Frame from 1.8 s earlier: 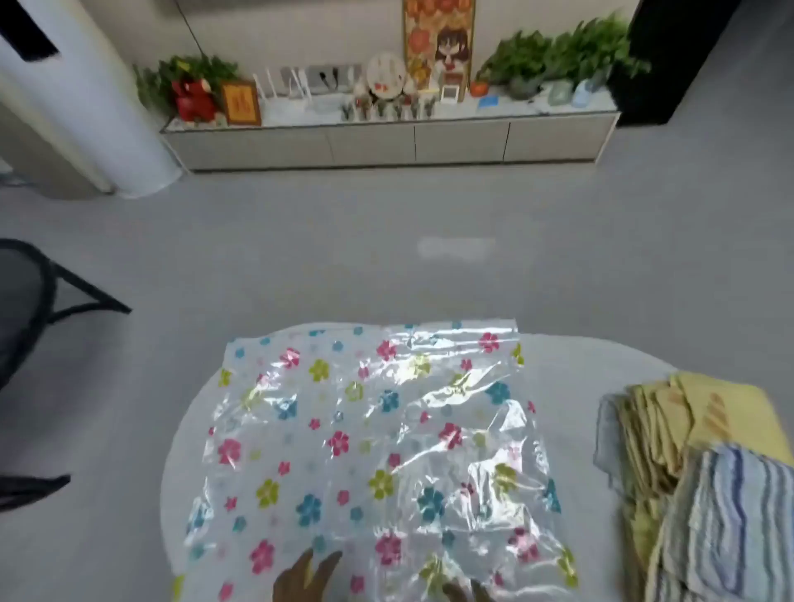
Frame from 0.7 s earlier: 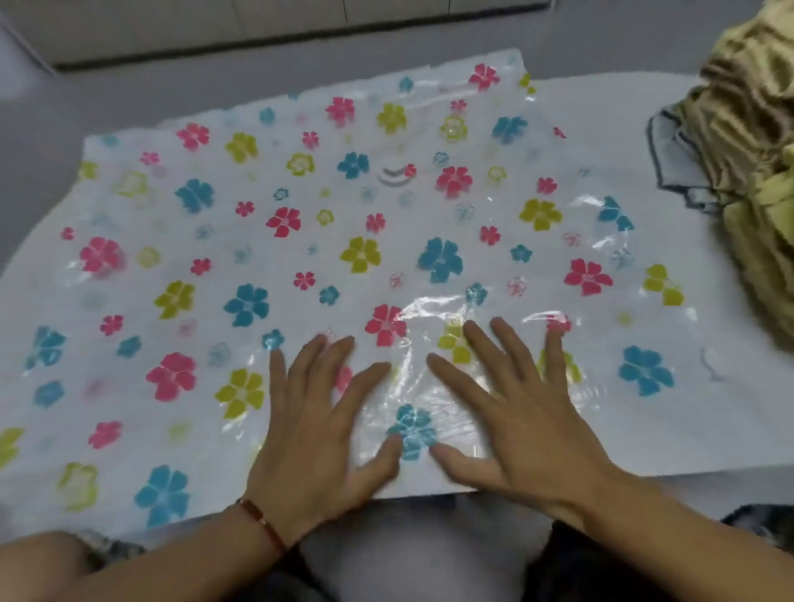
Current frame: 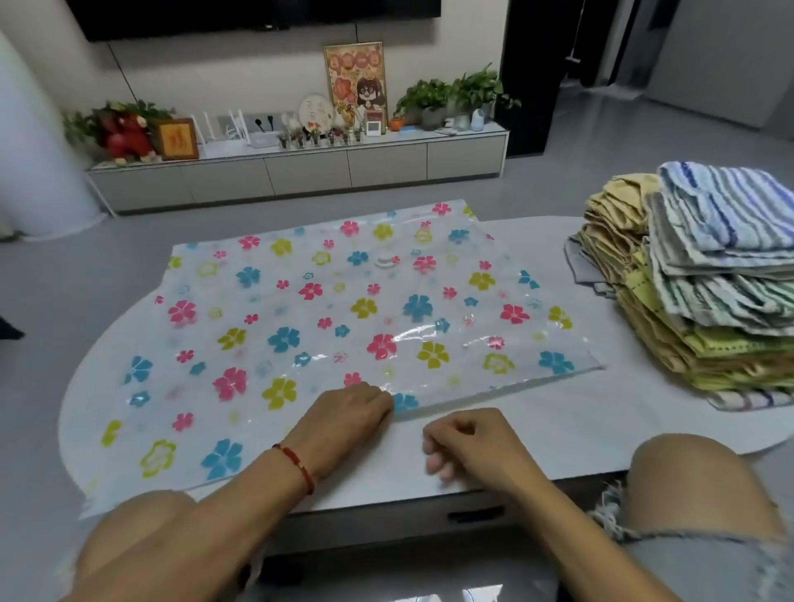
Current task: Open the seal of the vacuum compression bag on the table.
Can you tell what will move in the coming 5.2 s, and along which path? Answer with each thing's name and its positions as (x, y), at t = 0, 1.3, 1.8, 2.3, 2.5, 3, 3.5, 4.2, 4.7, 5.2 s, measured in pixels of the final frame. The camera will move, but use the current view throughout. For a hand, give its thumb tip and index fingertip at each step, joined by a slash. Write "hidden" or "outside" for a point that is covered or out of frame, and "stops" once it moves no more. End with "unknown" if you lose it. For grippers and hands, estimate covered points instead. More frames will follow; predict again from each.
left hand: (387, 419)/(387, 415) (409, 399)/(416, 382) (386, 384)/(397, 376) (406, 421)/(427, 385) (413, 408)/(414, 361) (410, 415)/(408, 339) (411, 427)/(398, 335) (402, 408)/(361, 321) (360, 403)/(392, 372) (342, 409)/(373, 380)
right hand: (435, 432)/(427, 449) (416, 401)/(417, 433) (429, 418)/(422, 443) (414, 409)/(404, 399) (444, 421)/(434, 394) (460, 385)/(451, 340) (492, 368)/(494, 324) (561, 404)/(546, 391) (395, 450)/(388, 433) (400, 460)/(392, 438)

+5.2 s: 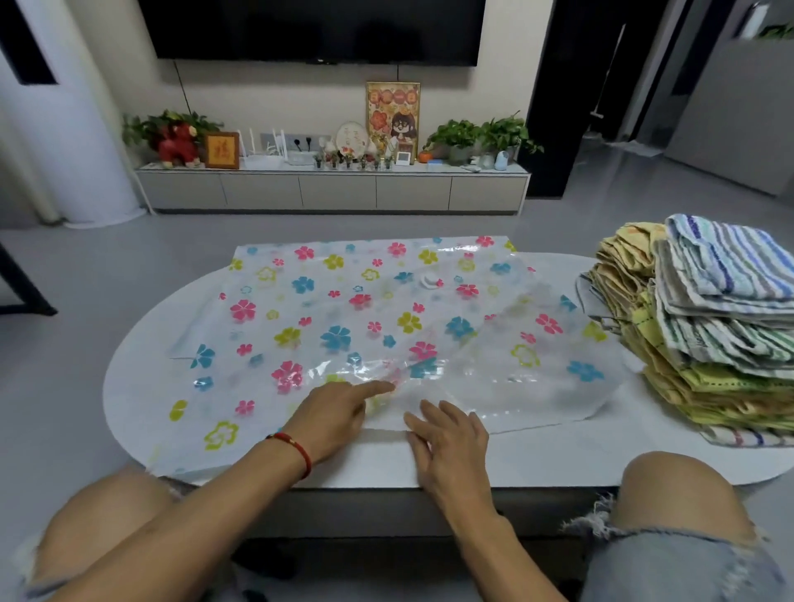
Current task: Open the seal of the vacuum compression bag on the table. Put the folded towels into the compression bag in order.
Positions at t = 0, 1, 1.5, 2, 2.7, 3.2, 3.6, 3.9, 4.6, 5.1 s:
clear floral vacuum bag: (378, 329) (391, 331) (404, 337) (398, 344) (400, 339) (386, 337) (403, 327) (428, 317) (395, 319) (412, 306)
blue striped towel: (734, 261) (734, 261) (734, 261) (734, 261) (734, 261) (734, 261) (734, 261) (725, 259) (611, 323) (468, 281)
left hand: (366, 399)/(395, 378) (332, 376)/(346, 360) (295, 340)/(320, 346) (270, 340)/(294, 341) (316, 310)/(329, 307) (418, 376)/(437, 320) (452, 326)/(444, 253) (455, 313)/(446, 241) (458, 302)/(455, 221) (461, 291)/(471, 200)
right hand: (410, 456)/(405, 434) (345, 416)/(340, 415) (359, 449)/(361, 458) (313, 451)/(318, 462) (405, 413)/(407, 395) (449, 410)/(454, 375) (715, 266)/(693, 264) (770, 276)/(758, 268) (619, 291)/(592, 278) (471, 296)/(475, 284)

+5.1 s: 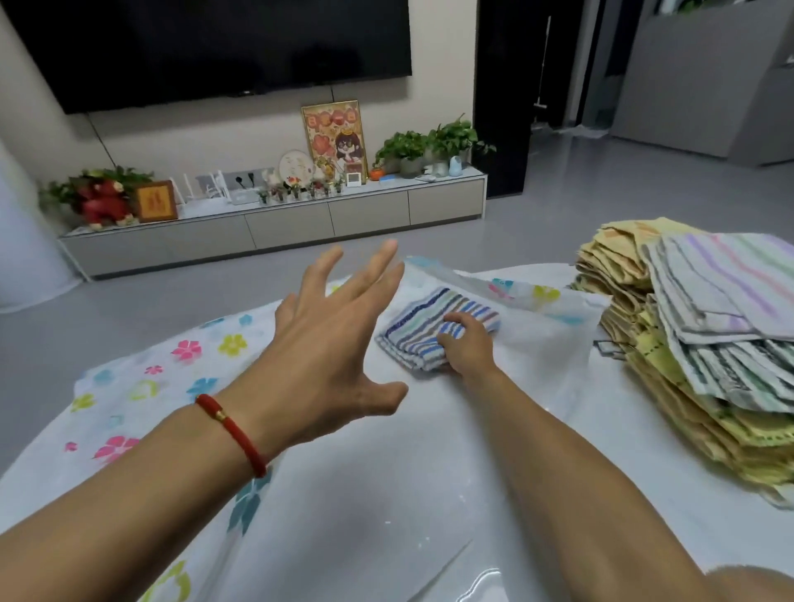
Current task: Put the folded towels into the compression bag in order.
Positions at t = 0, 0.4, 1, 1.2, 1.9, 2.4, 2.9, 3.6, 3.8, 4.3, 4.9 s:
clear floral vacuum bag: (341, 428) (352, 424) (343, 423) (368, 416) (330, 434) (298, 457) (294, 462) (306, 464) (307, 474) (348, 452) (314, 482)
white towel with pastel stripes: (732, 283) (732, 283) (716, 281) (706, 280) (778, 318) (385, 450) (329, 383) (324, 373) stops
green and white striped towel: (738, 370) (738, 370) (738, 370) (738, 370) (738, 370) (738, 370) (738, 370) (738, 370) (738, 370) (729, 341) (678, 493)
left hand: (412, 387)/(404, 253) (419, 389)/(407, 257) (416, 380)/(397, 270) (412, 379)/(403, 280) (378, 409)/(378, 348) (306, 461)/(301, 387) (305, 407)/(299, 273) (321, 425)/(318, 299) (349, 420)/(340, 299) (383, 423)/(372, 310) (368, 431)/(367, 327)
right hand: (442, 341)/(443, 325) (440, 333)/(456, 308) (783, 280)/(766, 265) (770, 279)/(750, 261) outside/(738, 238) (431, 426)/(394, 391) (315, 402)/(330, 375) (361, 423)/(342, 411) (523, 434)/(502, 440) (786, 344)/(781, 314) (670, 451)/(621, 397)

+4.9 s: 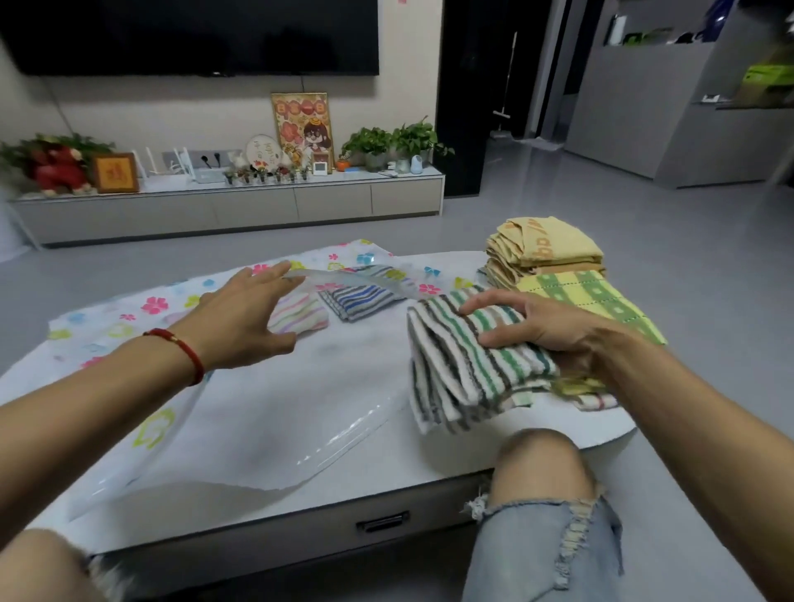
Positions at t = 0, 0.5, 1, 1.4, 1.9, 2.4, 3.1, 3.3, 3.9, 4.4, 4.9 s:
clear floral vacuum bag: (261, 366) (259, 359) (264, 344) (249, 342) (236, 344) (262, 344) (272, 354) (281, 357) (275, 357) (275, 332) (281, 328)
green and white striped towel: (474, 357) (277, 409) (186, 368) (153, 357) (139, 349) (175, 353) stops
yellow-green checked towel: (589, 304) (589, 304) (589, 304) (589, 304) (589, 304) (589, 304) (570, 315) (571, 316) (487, 362) (355, 265) (373, 286)
left hand: (300, 335)/(304, 267) (209, 476)/(222, 414) (155, 425)/(170, 321) (138, 403)/(154, 287) (137, 398)/(143, 282) (182, 374)/(181, 282) (356, 397)/(370, 348) (359, 380)/(370, 323) (344, 287)/(347, 221) (338, 263)/(338, 207) (341, 259)/(346, 200)
right hand: (481, 342)/(462, 314) (316, 396)/(322, 371) (239, 349)/(243, 328) (160, 395)/(160, 373) (204, 361)/(198, 344) (293, 367)/(284, 351) (609, 310)/(601, 298) (604, 318)/(599, 301) (500, 332)/(473, 316) (360, 280)/(358, 250) (370, 293)/(386, 273)

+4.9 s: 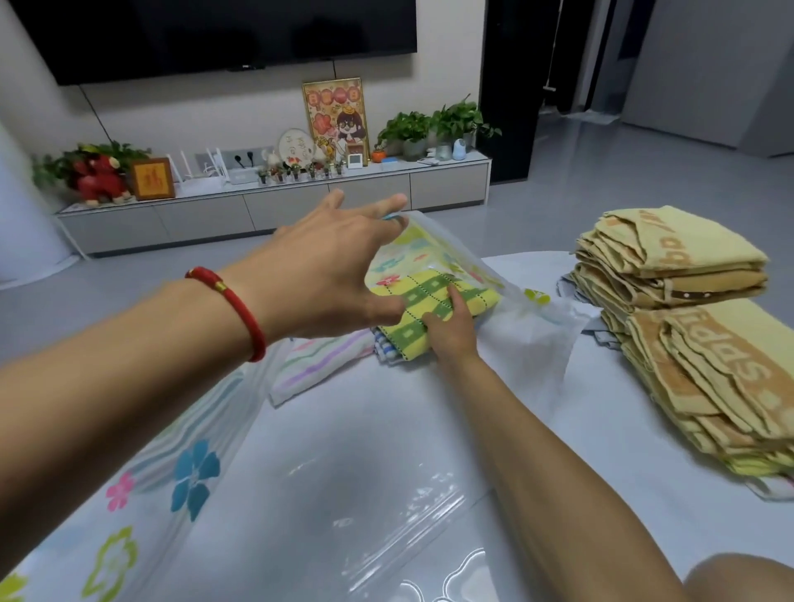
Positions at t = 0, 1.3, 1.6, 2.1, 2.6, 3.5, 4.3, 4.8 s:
clear floral vacuum bag: (329, 410) (339, 435) (343, 434) (343, 440) (300, 459) (275, 416) (291, 444) (341, 433)
yellow-green checked towel: (431, 304) (414, 300) stops
yellow towel with orange lettering: (732, 366) (726, 354) (749, 355) (687, 343) (648, 413) (334, 316) (337, 324) (338, 329)
yellow towel with orange lettering: hidden hidden hidden hidden (726, 372) (726, 372) (726, 372) (754, 390)
left hand: (414, 301)/(415, 209) (426, 365)/(427, 269) (428, 364)/(429, 268) (433, 363)/(430, 273) (381, 413)/(381, 349) (245, 364)/(244, 260) (393, 397)/(388, 326) (413, 384)/(401, 314)
right hand: (430, 318)/(448, 289) (722, 345)/(751, 344) (742, 361)/(756, 366) (752, 363)/(759, 338) (718, 417)/(664, 383) (305, 353)/(312, 331) (717, 386)/(689, 381) (726, 391)/(740, 387)

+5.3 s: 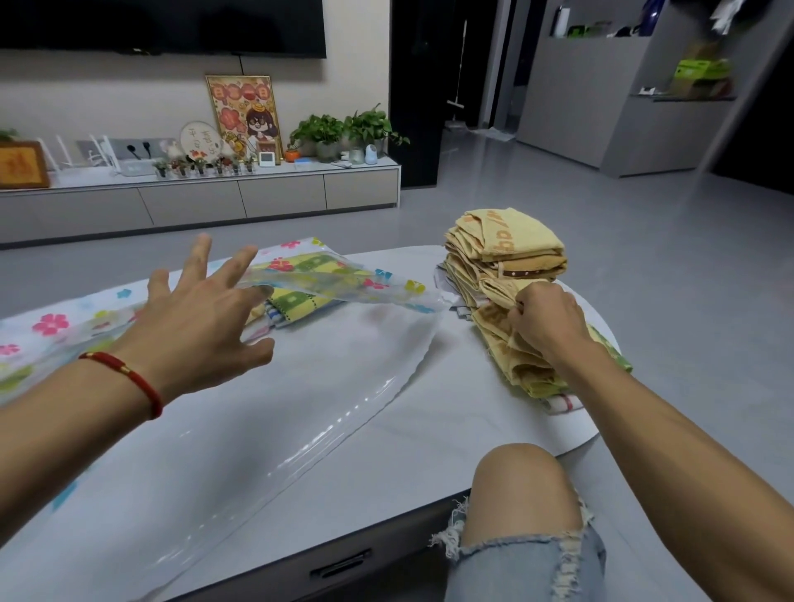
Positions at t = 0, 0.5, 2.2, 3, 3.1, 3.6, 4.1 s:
clear floral vacuum bag: (211, 385) (214, 389) (138, 381) (192, 387) (216, 382) (244, 371) (208, 400)
yellow towel with orange lettering: (527, 325) (532, 332) (78, 370) (57, 382) (57, 382) (57, 382) hidden
yellow-green checked towel: (602, 350) (602, 350) (602, 350) (602, 350) (602, 350) (566, 347) (506, 386)
left hand: (279, 342)/(273, 290) (278, 350)/(276, 296) outside/(30, 333) (304, 397)/(306, 344) (323, 396)/(326, 347) (347, 367)/(347, 307) (326, 303)/(334, 233)
right hand: (524, 313)/(530, 325) (540, 334)/(546, 310) (23, 395)/(58, 359) (475, 348)/(467, 346) (549, 326)/(545, 321) (568, 342)/(565, 311) (504, 346)/(463, 322)

